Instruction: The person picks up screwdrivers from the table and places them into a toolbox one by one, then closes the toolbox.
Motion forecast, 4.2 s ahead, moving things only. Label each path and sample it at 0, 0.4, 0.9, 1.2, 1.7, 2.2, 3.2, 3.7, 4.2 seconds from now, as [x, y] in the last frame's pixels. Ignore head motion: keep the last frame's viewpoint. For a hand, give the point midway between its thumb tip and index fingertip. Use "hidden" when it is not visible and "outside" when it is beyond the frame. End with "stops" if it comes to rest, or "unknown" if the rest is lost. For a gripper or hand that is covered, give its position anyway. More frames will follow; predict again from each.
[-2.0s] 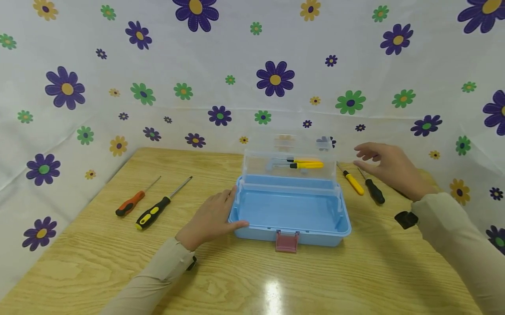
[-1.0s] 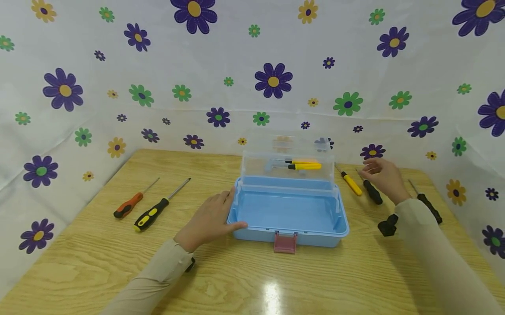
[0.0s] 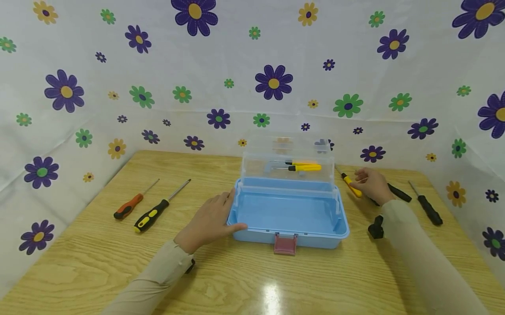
yellow screwdriver with black collar: [349, 182] [349, 182] [349, 182] [348, 181] [348, 181] [349, 180] [356, 175] [361, 170] [368, 167]
right hand: [338, 179] [338, 180] [337, 182] [337, 185] [338, 187] [339, 184] [349, 175] [354, 172] [362, 169]

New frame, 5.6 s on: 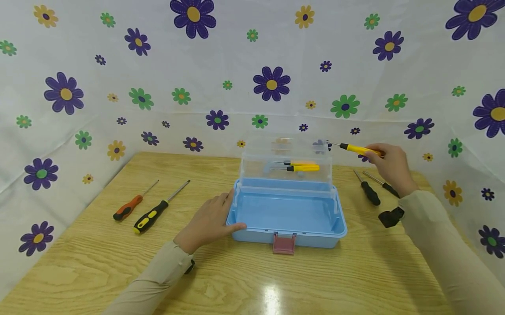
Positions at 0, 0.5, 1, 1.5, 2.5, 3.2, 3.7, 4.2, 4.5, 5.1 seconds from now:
yellow screwdriver with black collar: [353, 149] [336, 151] [320, 159] [307, 165] [300, 175] [298, 176] [299, 178] [298, 174] stops
right hand: [351, 151] [336, 152] [320, 158] [309, 164] [300, 173] [298, 175] [298, 177] [298, 176] [298, 174] [303, 173]

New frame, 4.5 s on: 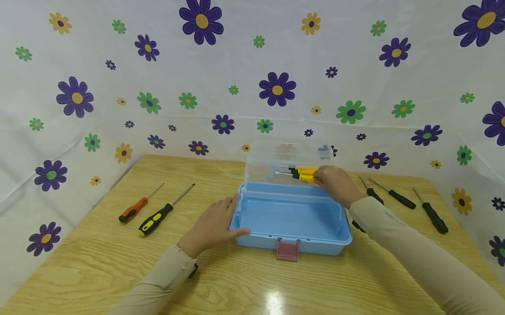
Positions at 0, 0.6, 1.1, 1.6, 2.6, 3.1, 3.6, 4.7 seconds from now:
right hand: [302, 179] [308, 177] [325, 172] [349, 169] [367, 179] [361, 184] [358, 190] [358, 199]

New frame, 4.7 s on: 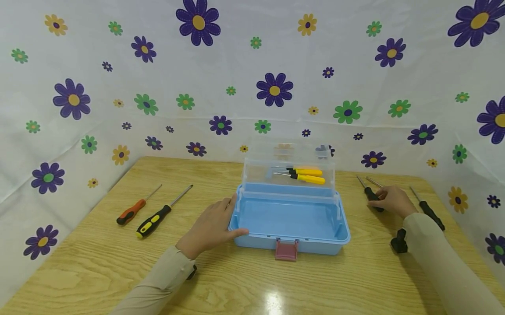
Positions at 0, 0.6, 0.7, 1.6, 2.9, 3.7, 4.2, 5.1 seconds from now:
dark screwdriver with thick contoured handle: [370, 193] [369, 193] [369, 193] [369, 193] [375, 182] [379, 173] [374, 166] [344, 168]
right hand: [356, 198] [358, 197] [358, 198] [360, 199] [366, 187] [370, 179] [366, 172] [342, 172]

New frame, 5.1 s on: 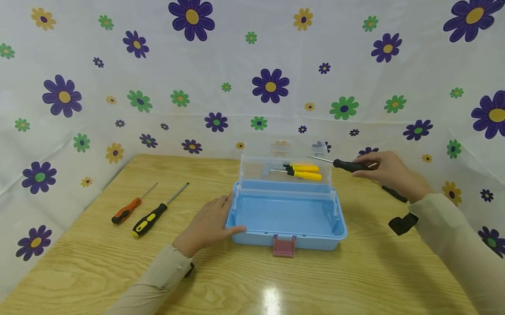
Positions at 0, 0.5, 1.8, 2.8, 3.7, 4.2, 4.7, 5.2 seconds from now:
dark screwdriver with thick contoured handle: [341, 164] [326, 171] [303, 178] stops
right hand: [338, 169] [324, 175] [301, 179] [303, 178] [317, 171] [336, 164] [366, 163] [378, 167]

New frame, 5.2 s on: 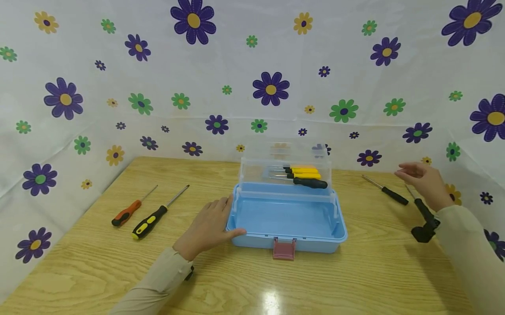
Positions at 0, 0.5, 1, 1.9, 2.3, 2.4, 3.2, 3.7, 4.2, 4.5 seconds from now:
dark screwdriver with slim straight handle: [387, 190] [387, 190] [387, 190] [387, 190] [387, 190] [387, 190] [387, 187] [378, 173] [370, 162] [357, 155]
right hand: [378, 169] [378, 177] [377, 183] [376, 193] [377, 196] [377, 196] [376, 192] [368, 178] [357, 165] [350, 162]

